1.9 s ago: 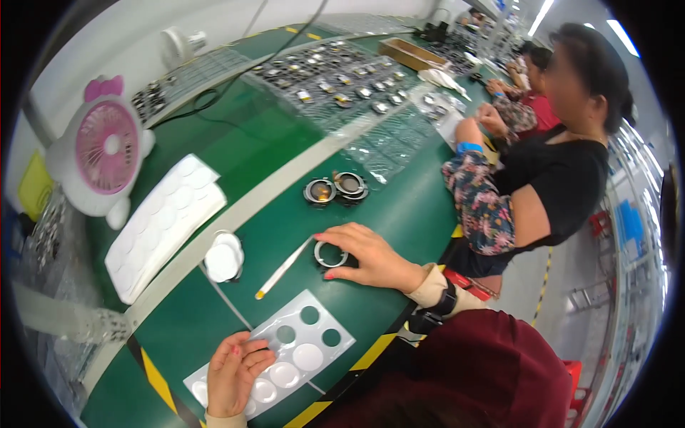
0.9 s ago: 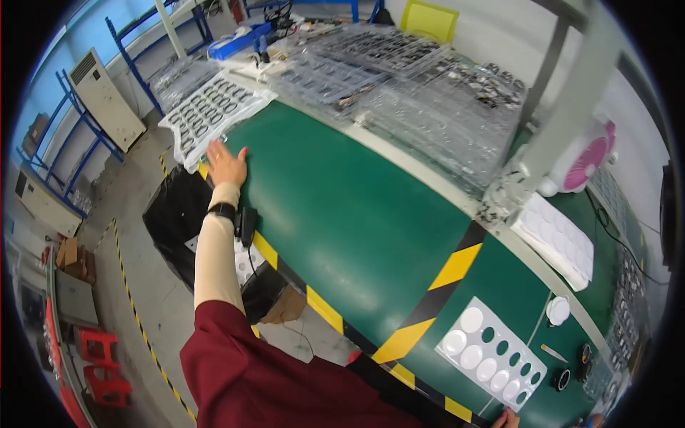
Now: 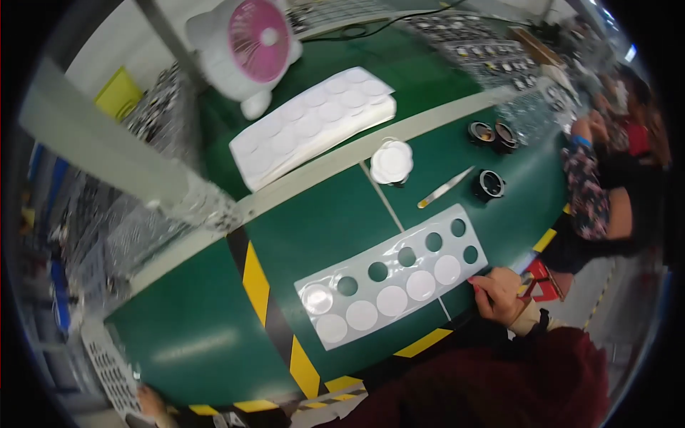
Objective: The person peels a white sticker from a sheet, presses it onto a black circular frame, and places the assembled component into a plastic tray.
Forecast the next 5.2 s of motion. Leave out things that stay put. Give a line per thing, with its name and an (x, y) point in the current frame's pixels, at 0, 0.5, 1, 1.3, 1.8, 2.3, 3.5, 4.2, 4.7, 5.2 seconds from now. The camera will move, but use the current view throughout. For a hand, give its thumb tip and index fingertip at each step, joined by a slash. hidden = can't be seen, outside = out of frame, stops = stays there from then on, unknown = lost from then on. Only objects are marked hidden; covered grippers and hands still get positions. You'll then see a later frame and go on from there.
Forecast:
sticker backing sheet with round holes: (392, 278) (392, 278) (392, 278) (391, 263) (426, 262) (418, 278) (413, 284) (420, 275) (420, 268) (402, 270)
plastic tray of black frames with white liner: (111, 374) (144, 367) (152, 340) (158, 318) (161, 348) stops
black circular frame: hidden hidden hidden hidden hidden (223, 398) (208, 382) (335, 314) (323, 313) (270, 276)
round white sticker: (317, 299) (317, 299) (317, 299) (317, 299) (317, 299) (317, 299) (352, 293) (353, 283) (340, 287) (345, 266)
left hand: (143, 380)/(140, 380) (197, 378)/(177, 366) (215, 339)/(193, 323) (264, 288)/(254, 276) (321, 255)/(325, 257) (347, 254)/(354, 255) (209, 378)/(208, 381) (332, 289)/(339, 282) (325, 289)/(327, 293) (261, 264)/(258, 244)
right hand: (478, 289)/(474, 285) (477, 285)/(469, 283) (393, 337)/(391, 318) (347, 287)/(349, 259) (374, 286)/(361, 252) (383, 303)/(364, 283) (362, 297)/(346, 286) (362, 288)/(346, 272) (361, 289)/(348, 287) (365, 276)/(356, 263)

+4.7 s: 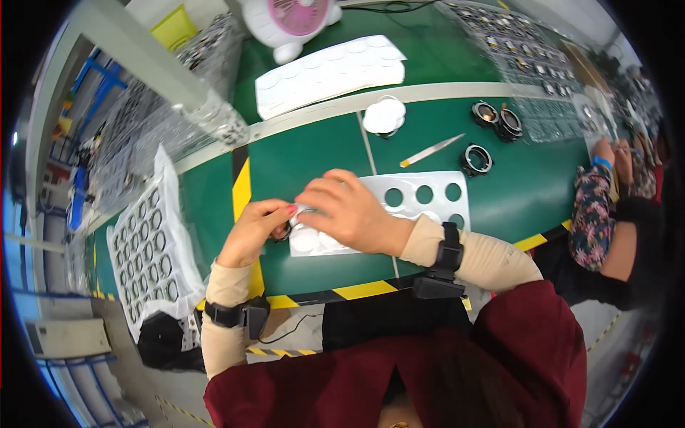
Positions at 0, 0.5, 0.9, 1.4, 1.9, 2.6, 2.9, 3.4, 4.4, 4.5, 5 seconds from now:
sticker backing sheet with round holes: (380, 214) (362, 210) stops
black circular frame: (280, 228) (240, 177) (334, 166) (328, 162) (344, 172) (345, 175) (347, 179) (347, 181) (332, 167) (342, 169) (461, 158)
round white sticker: (304, 212) (310, 187) (363, 141) (352, 153) (342, 170) (344, 174) (347, 179) (346, 181) (358, 114) (375, 108) (381, 114)
left hand: (293, 212)/(295, 218) (241, 171)/(246, 157) (316, 151)/(343, 144) (295, 145)/(346, 148) (317, 149)/(352, 156) (320, 151)/(351, 157) (322, 152)/(352, 159) (322, 153)/(352, 162) (313, 153)/(326, 169) (322, 156)/(335, 169) (370, 194)/(392, 207)
right hand: (322, 219)/(306, 209) (317, 197)/(313, 184) (369, 139)/(360, 138) (361, 148)/(355, 155) (348, 166)/(356, 155) (346, 174)/(357, 161) (340, 171)/(342, 160) (337, 183)/(336, 168) (365, 124)/(368, 114) (376, 115)/(381, 99) (455, 181)/(450, 136)

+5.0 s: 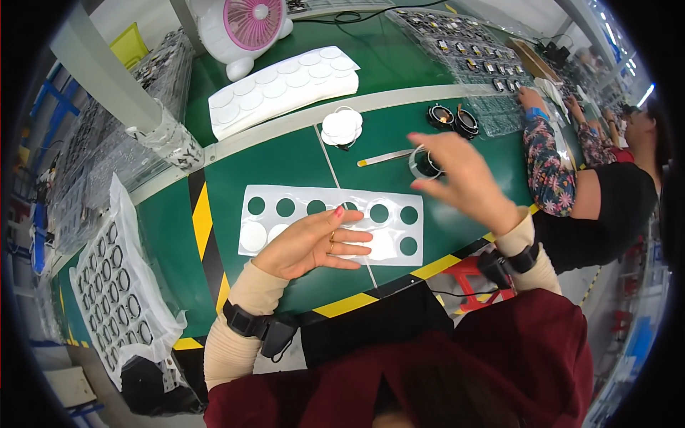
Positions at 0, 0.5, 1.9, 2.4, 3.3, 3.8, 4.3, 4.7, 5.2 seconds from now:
sticker backing sheet with round holes: (332, 223) (333, 226) (312, 234) stops
black circular frame: (426, 162) (443, 157) stops
bunch of black circular frames: hidden hidden (116, 229) (119, 257) (118, 261) (127, 308) (141, 339) (139, 336) (109, 255)
round white sticker: (280, 235) (280, 235) (332, 279) (363, 252) (362, 254) (363, 251) (326, 271) (314, 277) (323, 273)
left hand: (339, 207)/(361, 217) (289, 219)/(272, 211) (120, 235)/(123, 229) (125, 252)/(126, 260) (127, 258)/(125, 264) (142, 307)/(142, 318) (150, 339)/(147, 335) (148, 333)/(148, 336) (123, 264)/(121, 264)
right hand: (421, 184)/(414, 141) (359, 214)/(341, 178) (333, 272)/(322, 271) (358, 256)/(341, 259) (364, 259)/(347, 261) (360, 261)/(347, 260) (338, 269)/(336, 272) (334, 277)/(332, 279) (336, 275)/(335, 277)

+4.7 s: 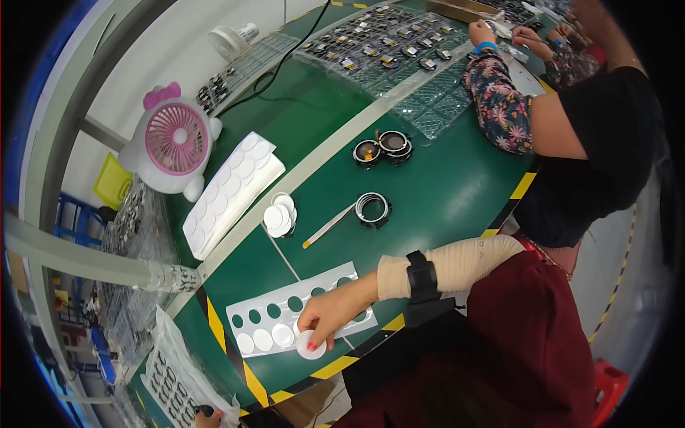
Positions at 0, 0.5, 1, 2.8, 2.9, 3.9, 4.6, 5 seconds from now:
bunch of black circular frames: (204, 411) (161, 362) (209, 296) (199, 308) stops
round white sticker: (310, 343) (319, 337) (312, 339) (277, 273) (278, 274) (281, 279) (275, 278) (271, 284)
left hand: (213, 407)/(214, 409) (175, 365)/(174, 365) (214, 315)/(208, 307) (253, 270)/(271, 262) (253, 270)/(271, 262) (251, 274)/(269, 266) (251, 275)/(270, 267) (252, 273)/(267, 272)
right hand: (313, 347)/(317, 346) (316, 344)/(320, 343) (312, 344)/(315, 343) (273, 274)/(274, 257) (274, 275)/(275, 258) (268, 283)/(268, 271) (280, 285)/(266, 268) (278, 277)/(271, 268)

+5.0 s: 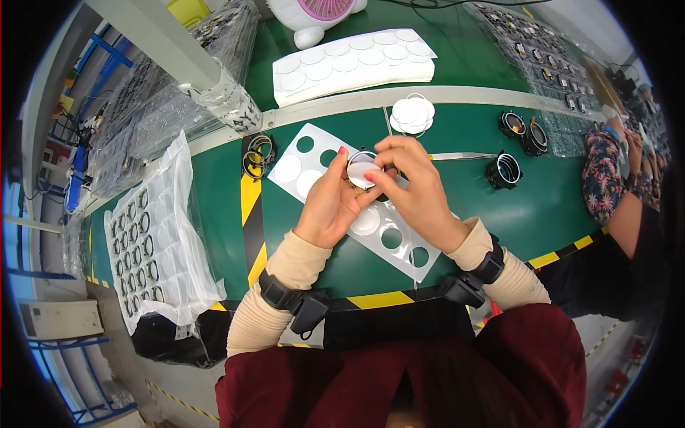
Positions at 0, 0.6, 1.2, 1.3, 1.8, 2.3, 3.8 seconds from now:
sticker backing sheet with round holes: (355, 201) (355, 201) (375, 205) (373, 211) (389, 200) (368, 253) (368, 253)
black circular frame: (363, 169) (401, 194) (489, 167) stops
black circular frame: hidden hidden hidden hidden hidden (255, 162) (365, 175)
round white sticker: (363, 174) (415, 115) (415, 115) (415, 115) hidden hidden hidden
round white sticker: hidden (312, 183) (322, 203) (323, 206) (331, 223) (341, 266) (365, 175)
left hand: (345, 151)/(363, 160) (378, 176)/(399, 184) (334, 223)/(326, 203) (327, 231)/(316, 212) (324, 223)/(320, 214) (255, 183)/(248, 169) (341, 154)/(367, 160)
right hand: (381, 172)/(380, 157) (407, 210)/(406, 165) (387, 205)/(384, 165) (372, 219)/(362, 179) (356, 245)/(330, 213) (349, 273)/(344, 262) (366, 177)/(378, 162)

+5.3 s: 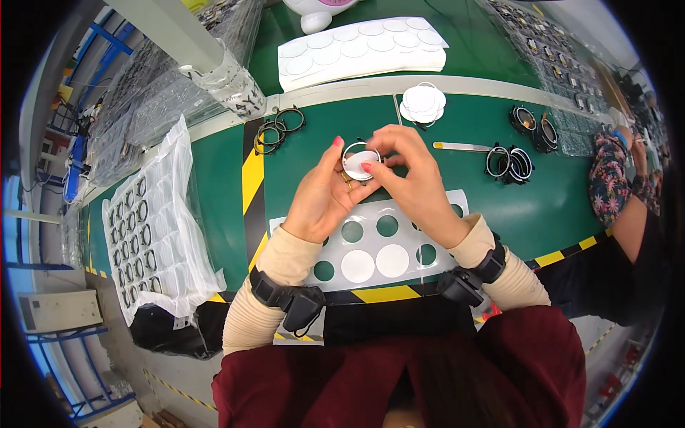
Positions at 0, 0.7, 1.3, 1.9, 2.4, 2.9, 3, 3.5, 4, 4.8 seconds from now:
sticker backing sheet with round holes: (371, 243) (371, 243) (371, 243) (371, 243) (371, 243) (357, 245) (356, 242) (347, 215) stops
black circular frame: (519, 164) (519, 164) (525, 154) (530, 145) (522, 157) stops
black circular frame: (498, 162) (498, 162) (498, 163) (522, 143) hidden hidden hidden hidden hidden hidden
black circular frame: (361, 160) (404, 190) (506, 150) (528, 143) (522, 186) stops
black circular frame: (270, 136) (270, 136) (270, 136) (270, 136) (270, 136) (270, 136) (270, 136) (311, 140) (356, 147) (365, 161)
round white sticker: (361, 165) (423, 102) (423, 102) (423, 102) hidden hidden hidden hidden hidden hidden
round white sticker: (392, 261) (392, 261) (392, 261) (392, 261) (392, 261) (379, 268) (390, 259) (376, 279) (386, 128) (363, 161)
left hand: (338, 141)/(362, 148) (376, 168)/(400, 178) (381, 172)/(400, 175) (379, 171)/(397, 171) (363, 228)/(363, 217) (334, 258)/(319, 242) (333, 258)/(319, 243) (270, 113)/(266, 114) (348, 140)/(361, 143) (341, 136)/(367, 145)
right hand: (374, 167)/(374, 147) (411, 207)/(407, 165) (506, 172)/(508, 149) (523, 172)/(529, 144) (409, 227)/(396, 185) (392, 273)/(359, 255) (403, 265)/(379, 256) (383, 282)/(386, 272) (389, 132)/(374, 128) (367, 162)/(376, 145)

